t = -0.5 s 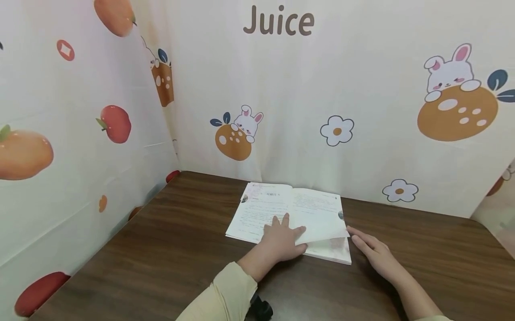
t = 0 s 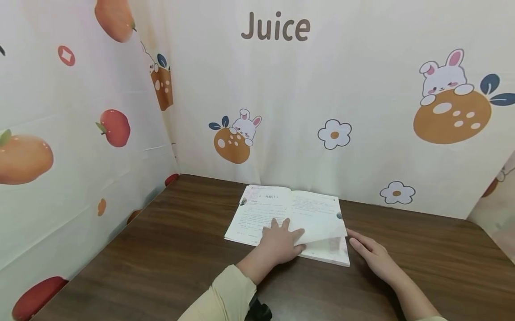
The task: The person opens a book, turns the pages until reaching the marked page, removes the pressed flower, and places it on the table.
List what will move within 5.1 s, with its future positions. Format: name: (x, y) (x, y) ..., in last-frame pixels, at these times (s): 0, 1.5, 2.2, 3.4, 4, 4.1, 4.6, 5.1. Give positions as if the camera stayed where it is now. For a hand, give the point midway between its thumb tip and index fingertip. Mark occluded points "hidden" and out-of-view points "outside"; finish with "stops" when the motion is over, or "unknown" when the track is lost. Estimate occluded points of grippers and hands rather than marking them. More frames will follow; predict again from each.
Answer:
left hand: (305, 239) (256, 200) (235, 221) (287, 228) (298, 233) (303, 237) (320, 254) (321, 253)
right hand: (351, 236) (350, 236) (349, 237) (348, 238) (345, 243) (345, 244) (344, 248) (344, 248)

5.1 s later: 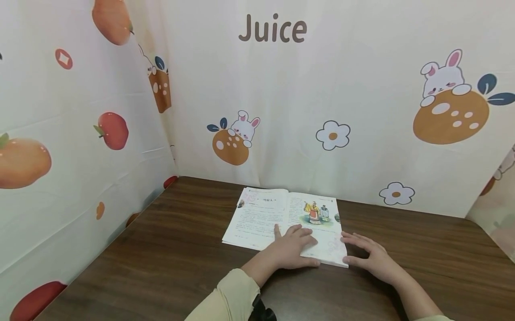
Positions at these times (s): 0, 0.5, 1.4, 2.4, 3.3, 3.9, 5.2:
left hand: (321, 255) (320, 253) (292, 209) (282, 221) (277, 226) (282, 229) (293, 236)

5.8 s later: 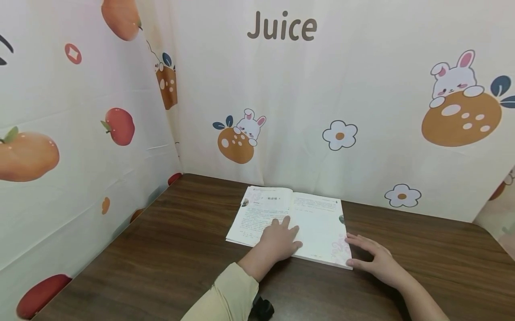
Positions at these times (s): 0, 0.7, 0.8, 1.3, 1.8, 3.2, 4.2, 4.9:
left hand: (300, 237) (308, 243) (308, 242) (319, 248) (323, 231) (276, 205) (248, 222) (292, 237)
right hand: (348, 253) (347, 250) (346, 249) (353, 238) (354, 237) (352, 239) (350, 243) unknown

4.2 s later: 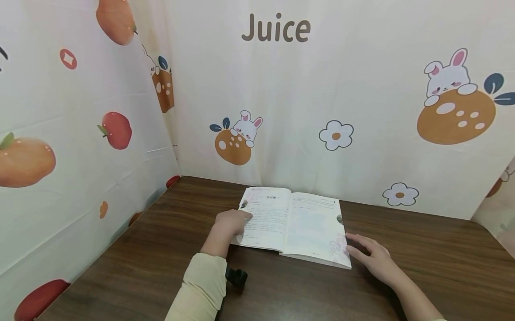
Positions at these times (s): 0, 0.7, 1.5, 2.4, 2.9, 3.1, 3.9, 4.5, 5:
left hand: (246, 224) (290, 238) (305, 251) (306, 251) (306, 250) (305, 248) (305, 240) (307, 217) (291, 228)

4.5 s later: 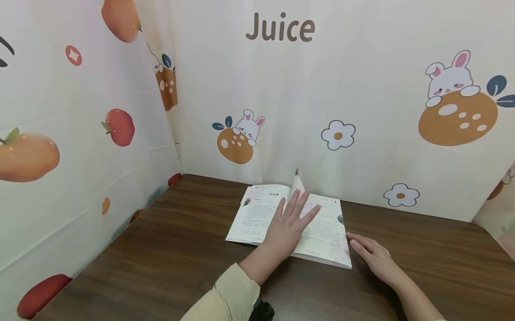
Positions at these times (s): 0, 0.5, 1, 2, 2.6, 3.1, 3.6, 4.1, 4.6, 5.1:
left hand: (308, 216) (292, 227) (287, 229) (285, 232) (307, 246) unknown

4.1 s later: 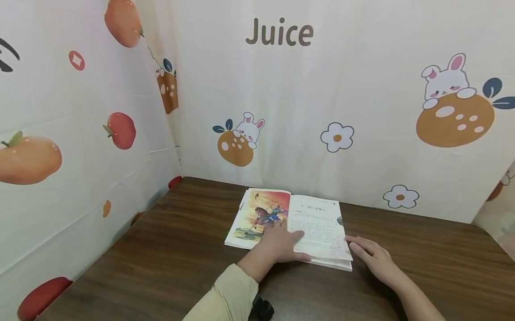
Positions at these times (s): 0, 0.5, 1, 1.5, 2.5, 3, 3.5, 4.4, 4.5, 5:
left hand: (309, 248) (307, 245) (308, 244) (310, 243) (318, 222) (311, 223) (304, 229) (287, 225) (287, 225) (284, 229)

